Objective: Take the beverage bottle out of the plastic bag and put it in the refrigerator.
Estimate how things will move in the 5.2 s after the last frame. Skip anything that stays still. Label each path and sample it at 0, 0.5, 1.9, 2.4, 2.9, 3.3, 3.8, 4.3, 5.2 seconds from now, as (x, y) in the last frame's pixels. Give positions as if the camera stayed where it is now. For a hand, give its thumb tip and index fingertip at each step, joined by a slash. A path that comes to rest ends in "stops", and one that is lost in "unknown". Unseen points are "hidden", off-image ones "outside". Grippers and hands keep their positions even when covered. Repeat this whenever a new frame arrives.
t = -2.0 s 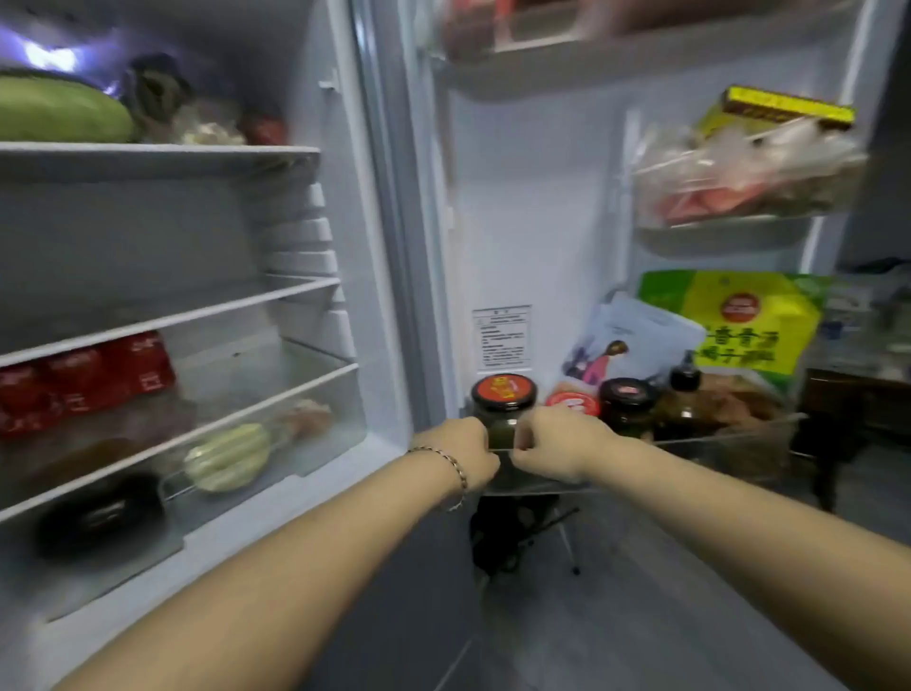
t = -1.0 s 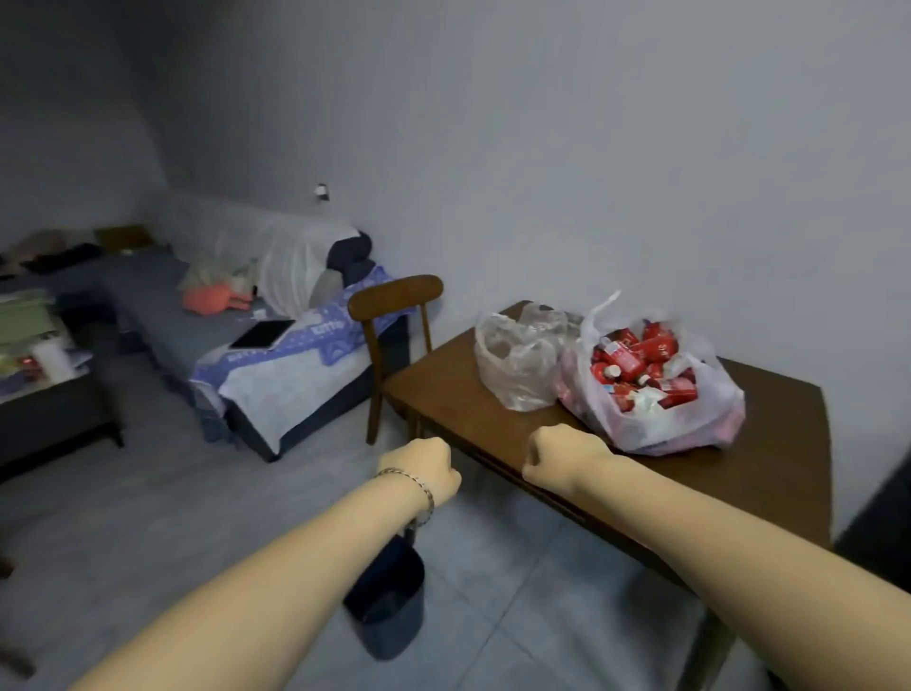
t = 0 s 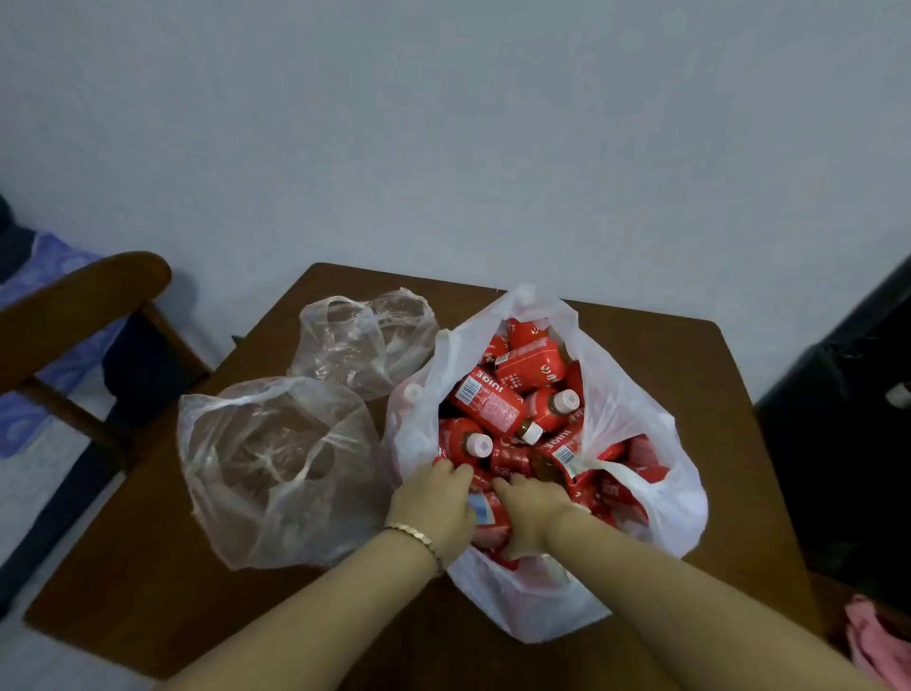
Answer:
red soda can: (487, 516) (494, 456) (408, 436) (407, 437) (393, 432) (365, 423) outside hidden hidden
red bottle with white cap: hidden hidden (465, 430) (469, 431) (474, 402) (438, 373) outside hidden hidden
red bottle with white cap: hidden hidden (475, 497) (476, 503) (496, 484) (531, 464) outside hidden hidden
left hand: (473, 488)/(471, 476) (514, 505)/(508, 393) (432, 461)/(414, 395) (432, 463)/(412, 399) (414, 463)/(399, 399) (402, 452)/(365, 379) unknown
right hand: (499, 552)/(494, 490) (478, 481)/(486, 426) (480, 428)/(492, 452) (455, 441)/(484, 435) (468, 404)/(489, 398) (434, 371)/(462, 349) outside unknown

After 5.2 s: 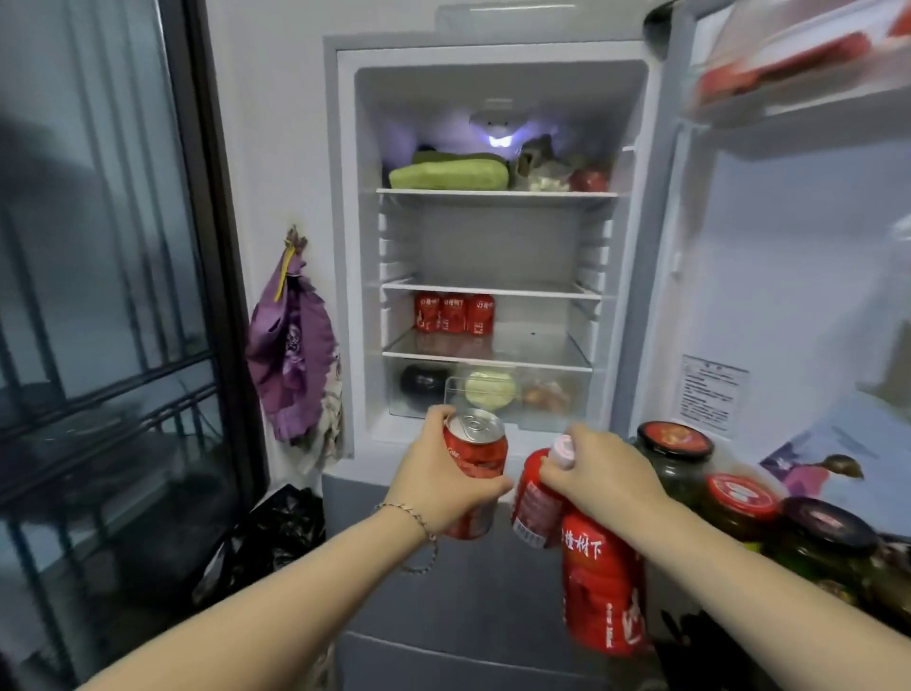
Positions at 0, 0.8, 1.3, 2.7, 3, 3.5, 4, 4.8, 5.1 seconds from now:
red soda can: (474, 467) (437, 319) (438, 321) (438, 321) (438, 321) (438, 321) (438, 321) (435, 315) (424, 306)
red bottle with white cap: (541, 496) (480, 323) (481, 320) (479, 319) (479, 317) (483, 317) (528, 310) stops
red bottle with white cap: (602, 577) (510, 357) (510, 359) (522, 330) (506, 309) (499, 305) stops
left hand: (513, 483)/(472, 419) (458, 324)/(439, 301) (488, 333)/(480, 302) (496, 327)/(480, 301) (494, 327)/(473, 299) (496, 330)/(476, 302) (472, 337)/(476, 341) (446, 332)/(422, 314) (435, 321)/(409, 309)
right hand: (544, 454)/(565, 452) (490, 304)/(508, 310) (482, 301)/(502, 313) (505, 328)/(543, 318) (489, 315)/(510, 319) (485, 310)/(486, 307) (516, 328)/(541, 323) (493, 336)/(505, 340) (477, 339)/(480, 338)

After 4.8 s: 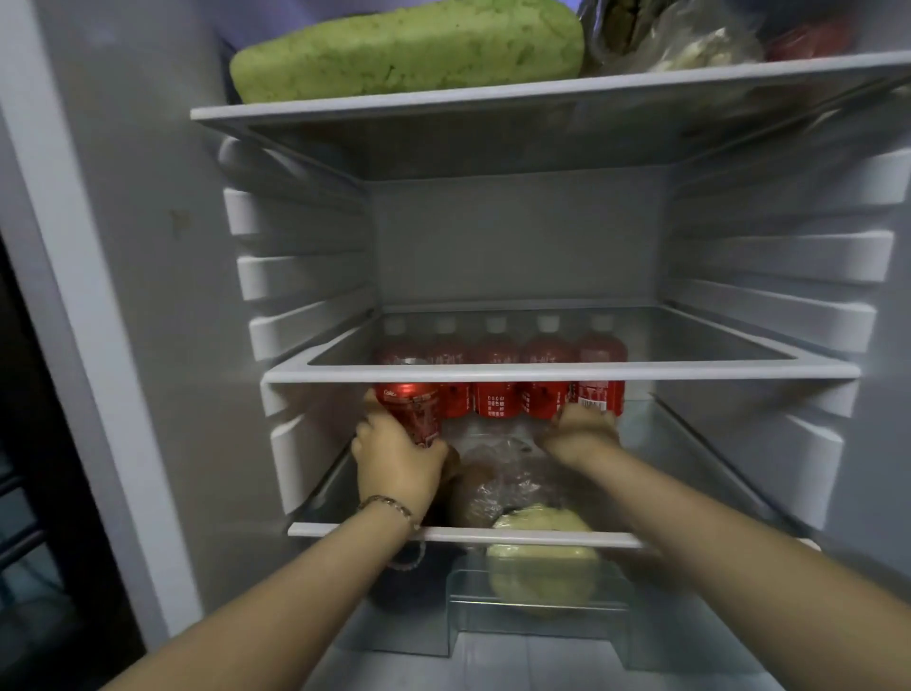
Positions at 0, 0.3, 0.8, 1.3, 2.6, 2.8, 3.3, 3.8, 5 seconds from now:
red soda can: (410, 413) (386, 383) (377, 381) (374, 414) stops
left hand: (438, 442)/(383, 404) (413, 408)/(357, 386) (399, 415)/(381, 403) (607, 578)/(598, 609) unknown
right hand: (533, 426)/(552, 427) (503, 445)/(509, 438) (524, 468)/(520, 468) (644, 550)/(656, 540) unknown

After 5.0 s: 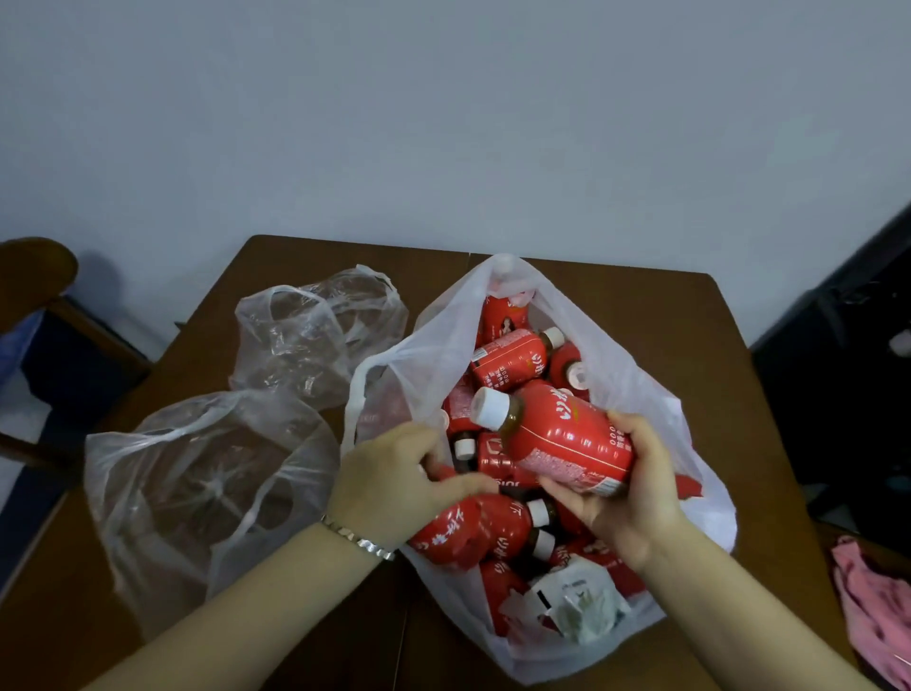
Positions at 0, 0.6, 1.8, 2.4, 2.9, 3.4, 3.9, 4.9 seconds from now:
red bottle with white cap: (455, 530) (389, 572) outside hidden hidden hidden hidden hidden
red bottle with white cap: (562, 436) (471, 483) outside hidden hidden hidden hidden hidden
red bottle with white cap: hidden (523, 409) (440, 657) hidden hidden hidden hidden hidden
left hand: (508, 491)/(444, 467) (467, 472)/(427, 470) outside/(248, 656) unknown
right hand: (593, 411)/(568, 410) (512, 421)/(507, 398) (388, 599)/(411, 564) unknown

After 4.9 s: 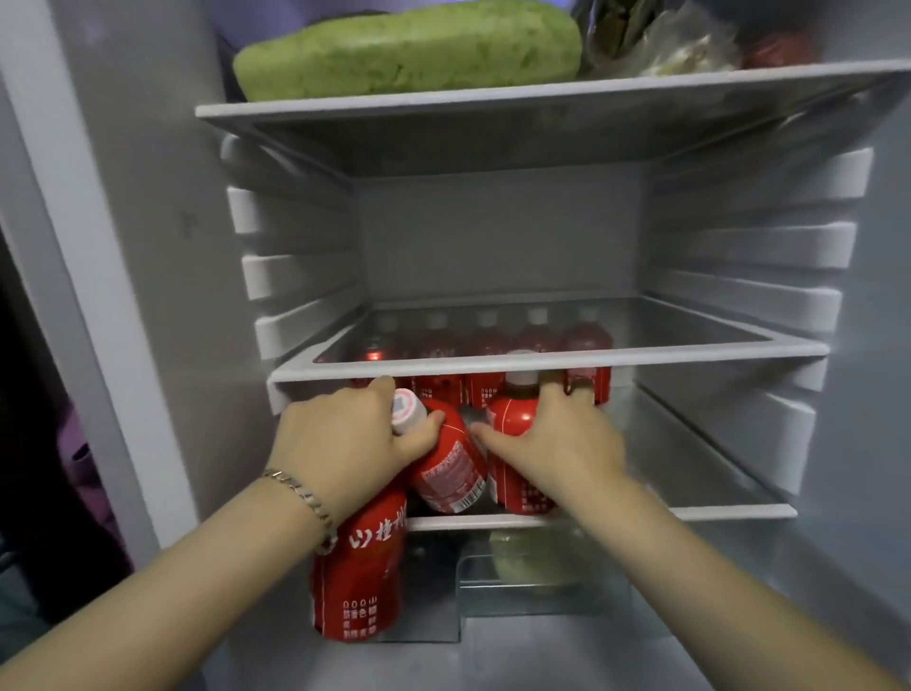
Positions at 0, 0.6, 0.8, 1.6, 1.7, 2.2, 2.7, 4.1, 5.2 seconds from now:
red bottle with white cap: (359, 563) (353, 565) (366, 561) (410, 571) (405, 566) (518, 557) (584, 477) (543, 375) (508, 414)
red bottle with white cap: (443, 459) (429, 453) (445, 450) (488, 386) (485, 383) stops
red bottle with white cap: (521, 445) (428, 376) (440, 382) (440, 382) (440, 382) (440, 382) (433, 382) (431, 381) (376, 423)
left hand: (449, 402)/(393, 405) (426, 398)/(378, 407) (451, 396)/(397, 403) (443, 399)/(448, 343) (433, 399)/(444, 341) (491, 370)/(465, 392) (488, 424)/(453, 361) (473, 435)/(444, 369) outside
right hand: (469, 418)/(534, 390) (454, 418)/(443, 386) (417, 513)/(423, 399) (467, 397)/(516, 375) (484, 410)/(508, 387) (455, 543)/(472, 474) (523, 439)/(569, 390) (481, 408)/(562, 364) outside

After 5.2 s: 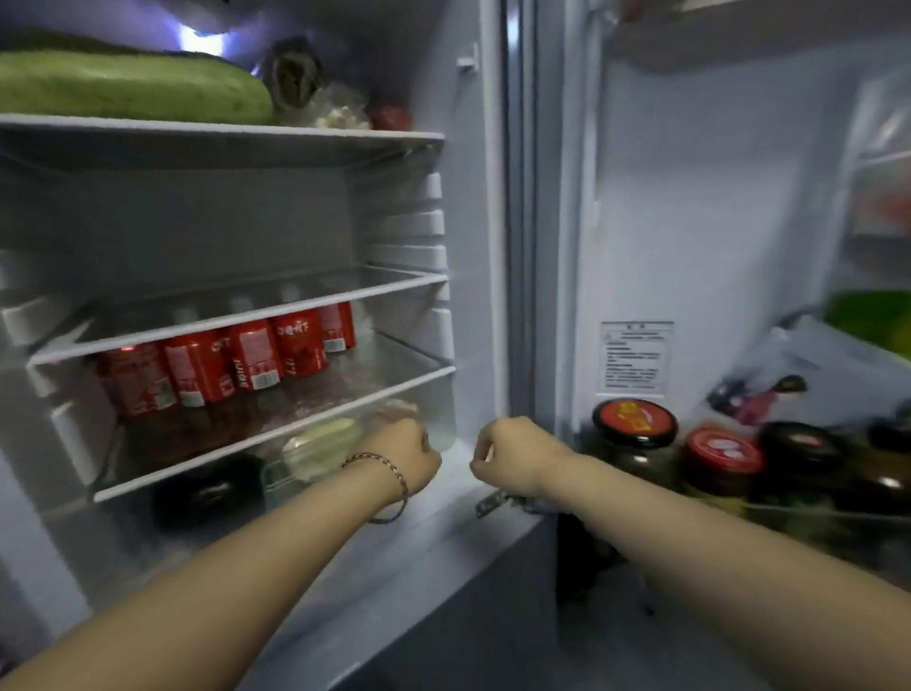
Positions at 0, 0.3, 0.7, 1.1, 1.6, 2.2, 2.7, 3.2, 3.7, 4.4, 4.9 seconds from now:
left hand: (428, 450)/(422, 469) (884, 592)/(850, 582) unknown
right hand: (477, 459)/(480, 464) outside unknown

